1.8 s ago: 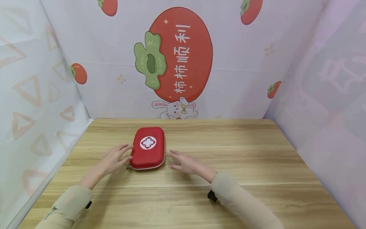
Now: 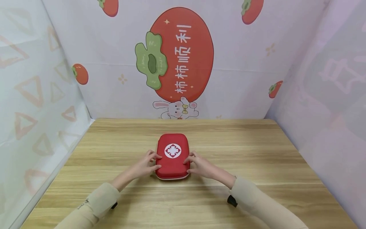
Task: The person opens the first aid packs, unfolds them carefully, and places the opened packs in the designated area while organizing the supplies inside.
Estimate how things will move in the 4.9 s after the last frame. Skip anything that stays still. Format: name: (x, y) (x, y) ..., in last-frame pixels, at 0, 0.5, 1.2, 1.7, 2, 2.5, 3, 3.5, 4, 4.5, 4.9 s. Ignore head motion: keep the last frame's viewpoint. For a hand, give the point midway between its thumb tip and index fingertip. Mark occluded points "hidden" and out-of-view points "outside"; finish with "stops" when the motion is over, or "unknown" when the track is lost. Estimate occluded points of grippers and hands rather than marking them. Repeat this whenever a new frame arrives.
red first aid case: (173, 156) (182, 160) (186, 161) (185, 161) (186, 161) (185, 160) (183, 160) (180, 156) (185, 157) (186, 163) (185, 164)
left hand: (161, 164) (170, 168) (169, 170) (164, 181) (166, 182) (164, 182) (161, 184) (169, 185) (158, 174) (155, 162) (157, 155)
right hand: (185, 169) (195, 174) (197, 170) (193, 169) (194, 171) (192, 172) (188, 172) (180, 168) (186, 169) (188, 176) (194, 176)

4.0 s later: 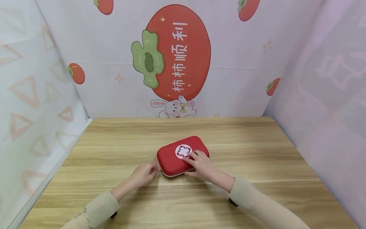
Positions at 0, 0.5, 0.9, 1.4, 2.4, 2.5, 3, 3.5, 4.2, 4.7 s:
red first aid case: (182, 156) (184, 162) (182, 163) (182, 163) (182, 164) (181, 164) (179, 157) (180, 154) stops
left hand: (156, 173) (153, 161) (155, 154) (154, 155) (151, 162) (152, 164) (162, 173) (164, 179) (152, 167) (150, 160)
right hand: (183, 168) (186, 175) (192, 175) (191, 173) (194, 175) (193, 175) (184, 170) (179, 167) (183, 172) (181, 161)

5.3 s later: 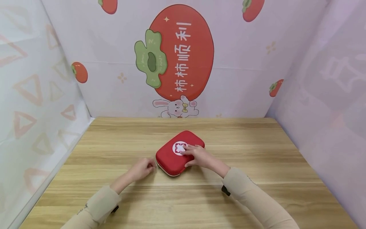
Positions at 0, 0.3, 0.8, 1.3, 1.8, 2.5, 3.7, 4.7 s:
left hand: (153, 169) (160, 176) (169, 183) (174, 184) (172, 178) (162, 149) (164, 159) (171, 153)

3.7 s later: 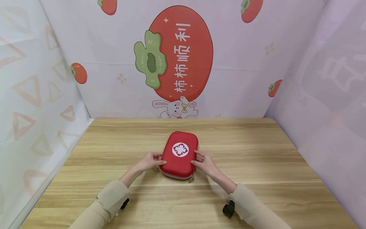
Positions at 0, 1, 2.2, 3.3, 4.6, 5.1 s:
red first aid case: (180, 155) (182, 154) (186, 157) (194, 156) (191, 162) (185, 168)
left hand: (163, 160) (171, 153) (189, 154) (166, 158) (155, 167) (149, 173)
right hand: (192, 157) (191, 161) (195, 157) (218, 157) (225, 171) (221, 175)

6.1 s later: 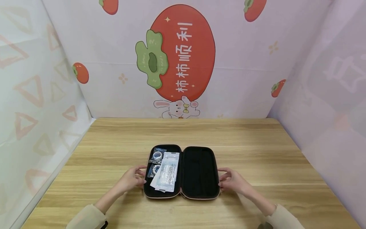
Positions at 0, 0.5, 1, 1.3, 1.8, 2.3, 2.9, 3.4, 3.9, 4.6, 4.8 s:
teal and white medical packet: (169, 173) (169, 173) (169, 173) (169, 173) (168, 174) (168, 176) (169, 176) (176, 167) (184, 166) (192, 158) (196, 158)
right hand: (219, 178) (209, 163) (186, 162) (177, 162) (171, 164) (170, 170) (173, 165) (181, 154) (190, 158) (200, 157) (205, 157)

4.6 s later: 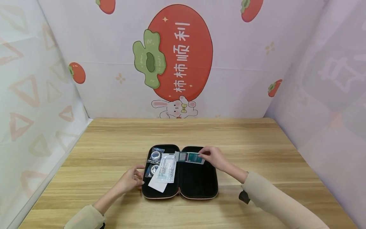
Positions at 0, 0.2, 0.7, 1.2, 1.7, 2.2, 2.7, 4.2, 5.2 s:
teal and white medical packet: (190, 158) (194, 157) (208, 157) (213, 161) (209, 162) (208, 163) (202, 164) (191, 163) (191, 164)
right hand: (199, 157) (203, 156) (217, 160) (222, 163) (215, 164) (214, 162) (209, 163) (200, 163) (192, 159)

